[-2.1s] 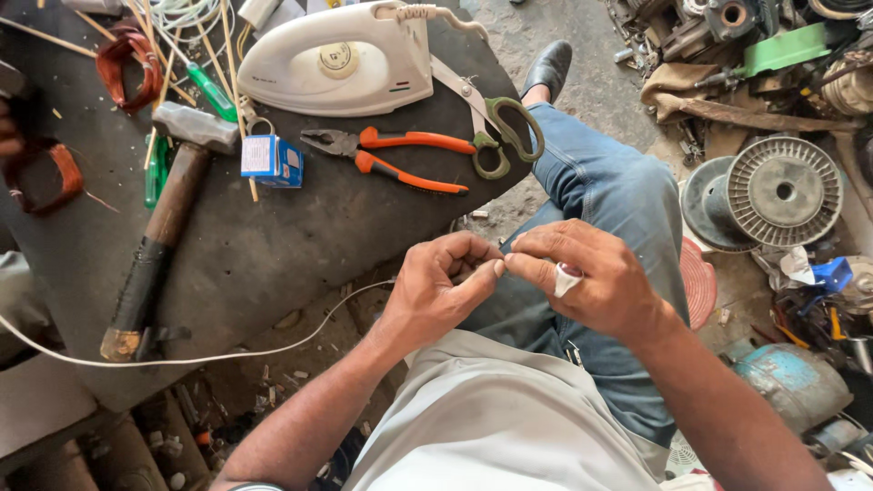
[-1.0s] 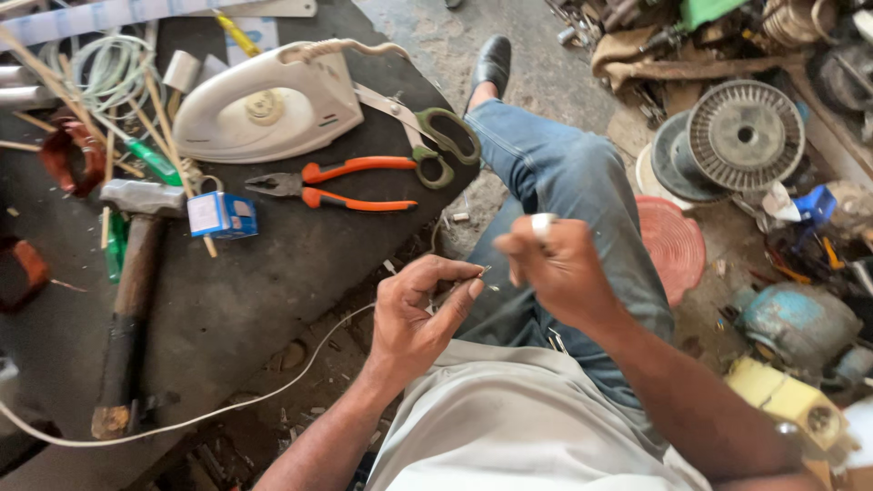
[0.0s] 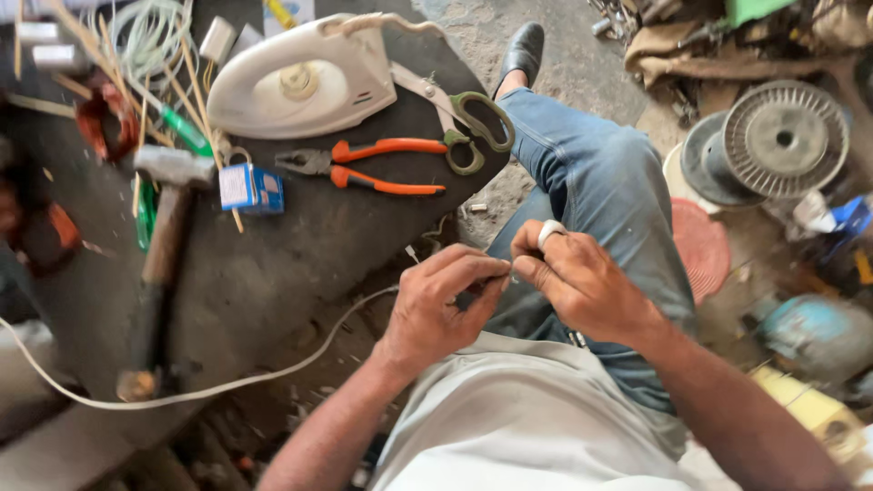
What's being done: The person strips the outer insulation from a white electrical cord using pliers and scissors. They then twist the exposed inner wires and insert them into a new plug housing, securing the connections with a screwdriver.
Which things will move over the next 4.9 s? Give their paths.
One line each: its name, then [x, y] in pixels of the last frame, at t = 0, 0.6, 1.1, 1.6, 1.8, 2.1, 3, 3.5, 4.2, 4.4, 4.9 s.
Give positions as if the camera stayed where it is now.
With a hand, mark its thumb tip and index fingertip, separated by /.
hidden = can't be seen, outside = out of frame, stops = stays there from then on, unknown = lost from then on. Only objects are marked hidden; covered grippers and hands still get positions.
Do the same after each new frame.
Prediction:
white electrical cord with stripped end: [488, 282] [502, 269] [497, 279] [494, 273] [485, 269] [476, 269] [471, 260] [490, 261] [497, 262] stops
left hand: [501, 279]/[503, 264] [506, 283]/[507, 271] [503, 286]/[508, 276] [502, 283]/[493, 257] [493, 276]/[482, 247] [498, 272]/[480, 250] [485, 262]/[462, 236] [485, 263]/[465, 239] [493, 273]/[477, 233] stops
right hand: [520, 259]/[525, 261] [528, 265]/[532, 262] [532, 270]/[526, 264] [524, 262]/[520, 253] [524, 275]/[525, 257] [518, 271]/[519, 262] [516, 273]/[520, 259] [507, 267]/[518, 262] [524, 249]/[525, 270] [524, 242]/[533, 270] [519, 272]/[528, 265]

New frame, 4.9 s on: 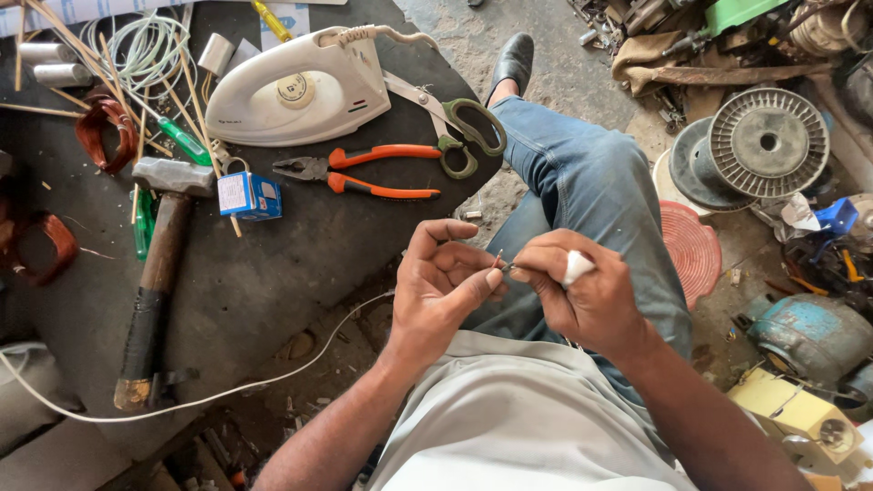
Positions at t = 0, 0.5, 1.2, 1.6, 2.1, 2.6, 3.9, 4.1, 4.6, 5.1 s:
white electrical cord with stripped end: [496, 266] [497, 269] [506, 262] [516, 264] [506, 263] [495, 270] [475, 277] [474, 279] [486, 267] [493, 262]
left hand: [493, 275]/[472, 232] [497, 276]/[474, 232] [509, 274]/[481, 237] [510, 271]/[479, 230] [508, 273]/[477, 225] [491, 271]/[463, 220] [492, 271]/[458, 223] [494, 273]/[459, 223] [491, 271]/[452, 218] [486, 272]/[448, 216]
right hand: [515, 271]/[524, 264] [535, 269]/[534, 252] [535, 263]/[536, 250] [541, 263]/[528, 255] [534, 255]/[525, 247] [526, 264]/[519, 251] [507, 271]/[508, 260] [517, 263]/[523, 254] [520, 263]/[509, 253] [519, 252]/[524, 229]

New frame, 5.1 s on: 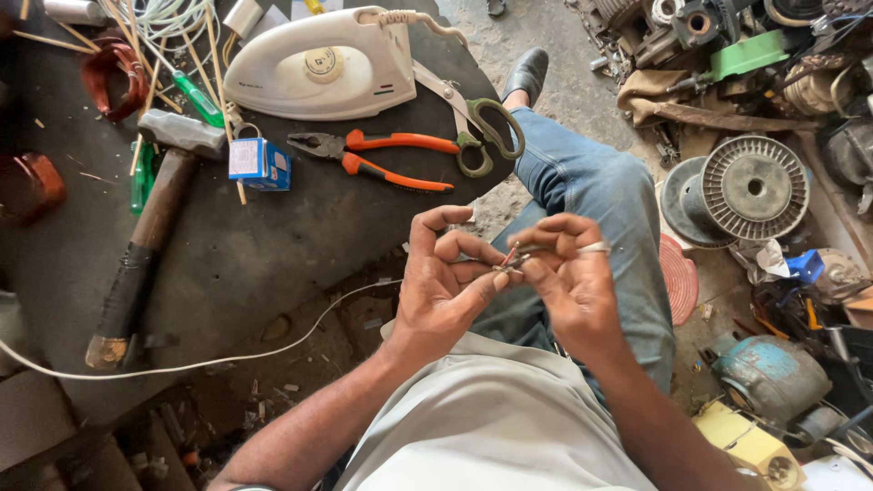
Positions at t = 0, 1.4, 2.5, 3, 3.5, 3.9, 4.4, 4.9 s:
white electrical cord with stripped end: [505, 267] [501, 291] [345, 307] [345, 315] [343, 308] [324, 291] [336, 284] [345, 283]
small blue cardboard box: [259, 164] [259, 164] [270, 155] [272, 182] [269, 184] [237, 148] [262, 130] [303, 147]
left hand: [496, 276]/[468, 214] [501, 302]/[475, 239] [306, 182]/[250, 190] [297, 190]/[248, 193] [283, 192]/[245, 206] [258, 166]/[215, 176] [299, 152]/[244, 155] [317, 165]/[278, 169]
right hand: [532, 262]/[541, 240] [535, 281]/[531, 279] outside unknown

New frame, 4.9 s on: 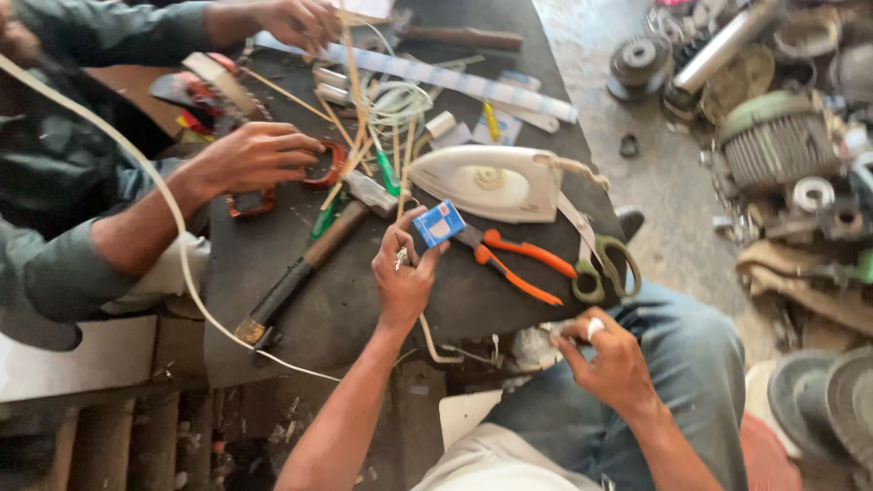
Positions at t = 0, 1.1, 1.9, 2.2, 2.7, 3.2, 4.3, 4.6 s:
white electrical cord with stripped end: [428, 338] [418, 387] [418, 400] stops
small blue cardboard box: [438, 224] [462, 293] [458, 301] [462, 298] [478, 298] [473, 298] [465, 305] [467, 306]
left hand: [441, 239]/[413, 234] [452, 304]/[450, 271] [458, 315]/[453, 283] [457, 314]/[448, 276] [459, 322]/[455, 304] [459, 321]/[459, 292] [458, 327]/[452, 286] [452, 327]/[447, 278]
right hand: [553, 337]/[562, 333] [486, 318]/[497, 284] [490, 293]/[480, 266] [495, 279]/[486, 263] [516, 266]/[519, 255] [495, 289]/[503, 274] [481, 287]/[485, 283] [486, 320]/[479, 283]

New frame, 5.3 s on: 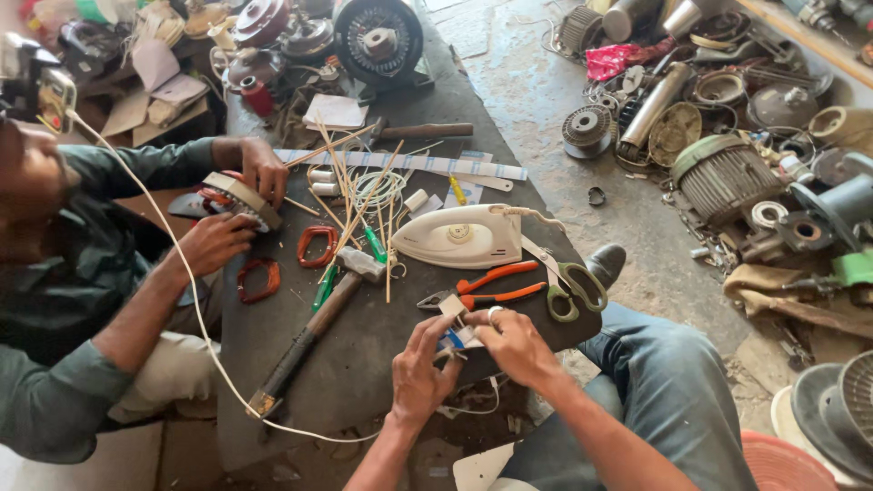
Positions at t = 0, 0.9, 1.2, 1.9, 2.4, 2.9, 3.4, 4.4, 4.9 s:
white electrical cord with stripped end: [447, 411] [467, 363] [543, 384] [478, 396] [439, 404] [440, 404] [434, 383] stops
small blue cardboard box: [457, 331] [491, 327] [593, 363] hidden hidden hidden hidden hidden hidden
white electrical plug: hidden [581, 314] [633, 306] [498, 353] [437, 330] [437, 335] [429, 307] [436, 311] [437, 313]
yellow-handled screwdriver: [456, 188] [456, 188] [456, 188] [456, 188] [470, 183] [490, 199] [520, 325] [467, 290] [470, 297]
left hand: [458, 353]/[450, 314] [486, 343]/[453, 323] [574, 366]/[565, 330] [520, 363]/[500, 324] [459, 336]/[432, 313] [446, 341]/[433, 312] [440, 318]/[416, 290] [451, 322]/[419, 288] [451, 325]/[429, 304]
right hand: [478, 325]/[468, 314] [603, 315]/[604, 305] [654, 310]/[654, 301] [517, 349]/[512, 339] [467, 184]/[459, 182] [491, 191]/[480, 187] [495, 320]/[505, 316] [450, 299]/[449, 291] [443, 271]/[438, 279]

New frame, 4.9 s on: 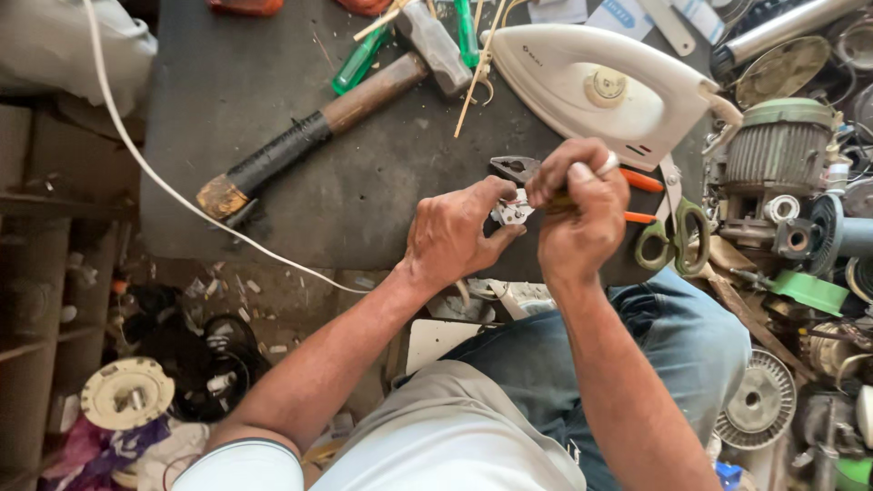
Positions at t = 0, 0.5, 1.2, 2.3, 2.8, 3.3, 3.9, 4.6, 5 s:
white electrical cord with stripped end: [461, 289] [461, 286] hidden hidden [468, 303] [471, 311] [468, 317] [481, 299] [483, 298]
white electrical plug: [511, 207] [509, 213] [508, 216] [513, 218] [513, 227] [508, 229] [511, 228] [524, 208] [527, 210]
yellow-handled screwdriver: [552, 202] hidden hidden hidden [536, 195] [536, 192] [537, 188] hidden hidden
left hand: [519, 231]/[510, 193] [519, 227]/[510, 190] [518, 232]/[513, 194] [526, 233]/[518, 193] [527, 243]/[514, 207] [520, 243]/[511, 208] [523, 246]/[509, 211] [530, 227]/[527, 194] [532, 229]/[529, 197]
right hand: [581, 171]/[564, 177] [564, 165]/[551, 179] [556, 183]/[549, 213] [579, 205]/[582, 177] [536, 219]/[537, 180] [552, 218]/[542, 189] [570, 207]/[573, 183] [646, 234]/[655, 213] [656, 236]/[672, 213]

